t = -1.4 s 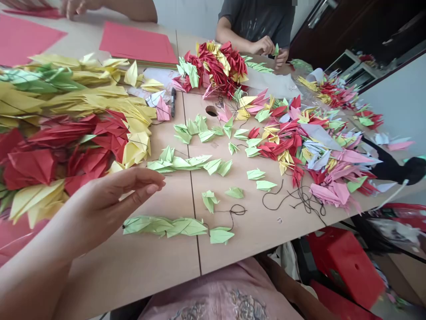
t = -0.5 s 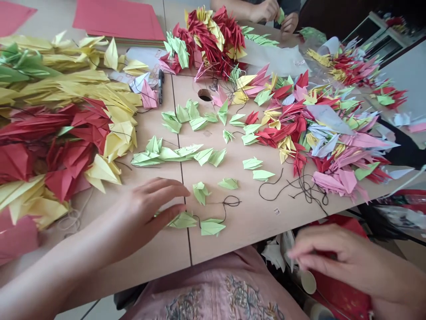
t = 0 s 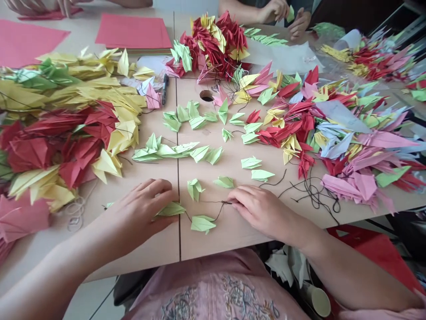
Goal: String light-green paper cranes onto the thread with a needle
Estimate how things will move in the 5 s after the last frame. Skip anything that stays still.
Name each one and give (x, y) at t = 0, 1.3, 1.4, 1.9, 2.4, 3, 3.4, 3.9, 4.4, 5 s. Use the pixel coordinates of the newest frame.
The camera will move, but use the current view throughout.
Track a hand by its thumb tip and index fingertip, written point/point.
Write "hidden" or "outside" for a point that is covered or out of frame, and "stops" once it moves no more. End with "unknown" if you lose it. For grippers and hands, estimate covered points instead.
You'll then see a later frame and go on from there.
light-green paper crane: (195, 188) (195, 188) (195, 188) (195, 188) (195, 188) (195, 188) (195, 188) (195, 183) (143, 160) (154, 158)
string of light-green paper cranes: (166, 210) (141, 207) (141, 207) (141, 207) (141, 207) (165, 210) stops
needle with black thread: (228, 203) (239, 185) (239, 185) (243, 184) (273, 174) (308, 185) (240, 186) (219, 182) (200, 158) (187, 182)
left hand: (176, 214)/(179, 202) (223, 214)/(224, 205) (223, 214)/(224, 211) (220, 209)/(218, 220) (203, 209)/(202, 217) (177, 212)/(182, 204) (173, 219)/(177, 201) (192, 174)/(195, 181) (150, 148)/(157, 131) (151, 153)/(166, 148)
right hand: (237, 201)/(229, 205) (232, 191)/(229, 194) (232, 191)/(229, 195) (242, 180)/(243, 186) (277, 165)/(279, 165) (307, 175)/(300, 175) (247, 193)/(237, 189) (229, 183)/(220, 183) (200, 165)/(195, 170) (199, 189)/(191, 192)

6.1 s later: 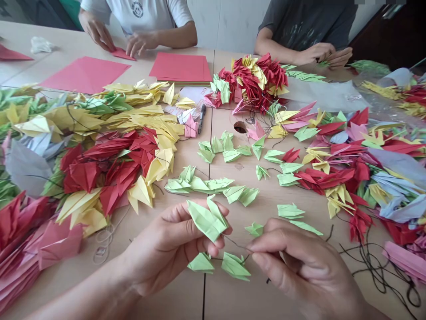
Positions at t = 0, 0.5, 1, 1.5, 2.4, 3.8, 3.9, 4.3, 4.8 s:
light-green paper crane: (208, 220) (209, 221) (214, 237) (216, 241) (212, 254) (225, 235) (225, 236) (232, 235) (228, 239)
needle with black thread: (238, 245) (239, 245) (237, 249) (241, 253) (245, 244) (240, 240) (238, 241) (228, 247) (234, 235)
left hand: (215, 220)/(224, 212) (217, 221)/(226, 214) (218, 232)/(235, 234) (201, 222)/(244, 243) (224, 267)/(238, 226) (224, 249)/(239, 214) (227, 244)/(236, 210) (234, 247)/(254, 228) (242, 245)/(248, 225)
right hand: (258, 249)/(252, 261) (261, 247)/(253, 260) (252, 249)/(243, 254) (248, 246)/(239, 248) (246, 245)/(239, 249) (240, 241)/(251, 241) (249, 241)/(256, 237) (239, 252)/(227, 247) (245, 251)/(234, 251)

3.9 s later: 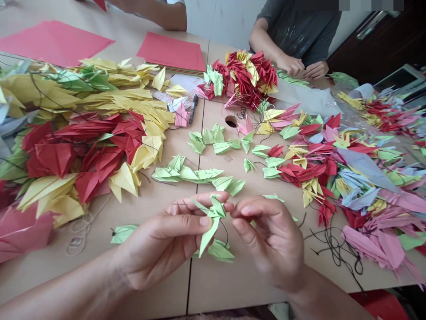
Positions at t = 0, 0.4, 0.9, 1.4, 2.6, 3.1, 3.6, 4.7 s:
light-green paper crane: (214, 216) (220, 218) (217, 222) (215, 226) (228, 234) (240, 251) (250, 266) (240, 257)
light-green paper crane: (240, 217) (240, 217) (240, 217) (240, 217) (240, 217) (240, 217) (240, 217) (208, 189)
string of light-green paper cranes: (125, 235) (125, 235) (125, 235) (125, 235) (125, 235) (160, 236) (217, 249) (217, 249)
needle with black thread: (225, 224) (216, 230) (222, 218) hidden (373, 228) (300, 240) (268, 231) (267, 211)
left hand: (216, 225)/(225, 194) (221, 231)/(241, 213) (229, 228)/(235, 211) (216, 240)/(230, 249) (222, 224)/(230, 210) (223, 256)/(230, 243) (234, 252)/(237, 228) (239, 200)/(219, 181)
right hand: (235, 224)/(243, 217) (226, 234)/(215, 229) (232, 233)/(222, 231) (229, 235)/(218, 239) (386, 203)/(383, 205) (297, 247)/(293, 226) (271, 261)/(260, 252) (269, 219)/(273, 198)

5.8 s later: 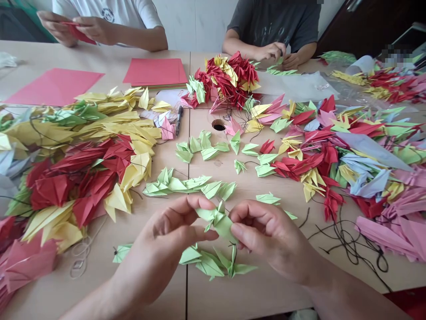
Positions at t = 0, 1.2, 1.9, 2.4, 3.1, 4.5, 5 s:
light-green paper crane: (218, 220) (188, 210) (186, 220) (188, 223) (202, 223) (216, 228) (215, 230)
needle with black thread: (225, 209) (219, 214) (215, 223) (216, 225) (221, 224) (188, 229) (189, 220)
left hand: (212, 225)/(212, 210) (191, 215)/(194, 176) (193, 215)/(206, 188) (193, 220)/(206, 190) (206, 235)/(214, 194) (219, 244)/(218, 198) (215, 242)/(221, 199)
right hand: (228, 227)/(232, 231) (235, 227)/(227, 216) (236, 225)/(226, 227) (239, 225)/(230, 230) (242, 226)/(229, 232) (226, 231)/(221, 233) (221, 235)/(224, 236)

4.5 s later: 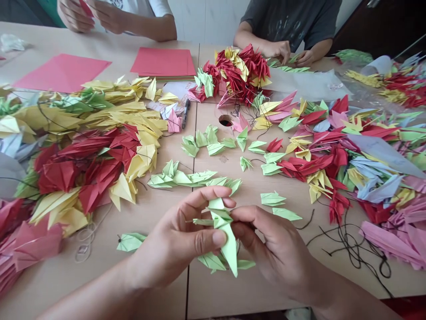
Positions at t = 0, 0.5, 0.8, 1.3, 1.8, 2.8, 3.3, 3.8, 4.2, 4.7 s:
light-green paper crane: (222, 222) (221, 223) (225, 229) (224, 234) (223, 237) (226, 222) (226, 229) (224, 219) (224, 217) (258, 242)
string of light-green paper cranes: (208, 260) (208, 260) (208, 260) (208, 260) (208, 260) (208, 260) (208, 260) (208, 260) (208, 260) (156, 243)
needle with black thread: (194, 221) (196, 212) (194, 227) (189, 216) (200, 234) (201, 207) (244, 214) (311, 226) (407, 187) (326, 233)
left hand: (226, 237)/(227, 192) (223, 235)/(229, 193) (230, 245)/(233, 196) (232, 260)/(237, 200) (236, 253)/(236, 200) (227, 232)/(229, 218) (232, 228)/(231, 215) (219, 225)/(235, 218) (225, 222)/(233, 215) (214, 259)/(222, 235)
right hand: (232, 226)/(227, 227) (227, 229)/(230, 230) (228, 228)/(232, 230) (232, 237)/(231, 235) (230, 234)/(228, 235) (229, 232)/(245, 220) (238, 240)/(232, 200) (282, 220)/(279, 220) (375, 197)/(368, 199) (328, 226)/(325, 220)

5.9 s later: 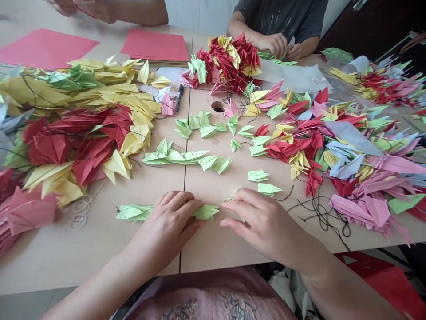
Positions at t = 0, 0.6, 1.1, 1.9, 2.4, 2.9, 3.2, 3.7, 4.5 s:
light-green paper crane: (268, 188) (268, 188) (268, 188) (268, 188) (268, 188) (268, 188) (268, 188) (269, 186) (264, 169)
string of light-green paper cranes: (170, 212) (173, 211) (162, 215) (162, 217) (151, 213) (198, 192) (198, 192) (194, 194) (226, 209)
needle with black thread: (232, 196) (218, 191) (194, 187) (163, 198) (153, 189) (304, 179) (309, 192) (284, 187) (285, 179)
left hand: (200, 218)/(204, 209) (167, 216)/(172, 207) (154, 224)/(158, 206) (145, 221)/(152, 215) unknown
right hand: (226, 218)/(223, 209) (216, 211)/(211, 204) (199, 215)/(192, 203) (170, 221)/(168, 215) (160, 214)/(159, 209) (303, 190)/(311, 182) (313, 203)/(307, 197) (278, 187)/(274, 190) (280, 168)/(282, 178)

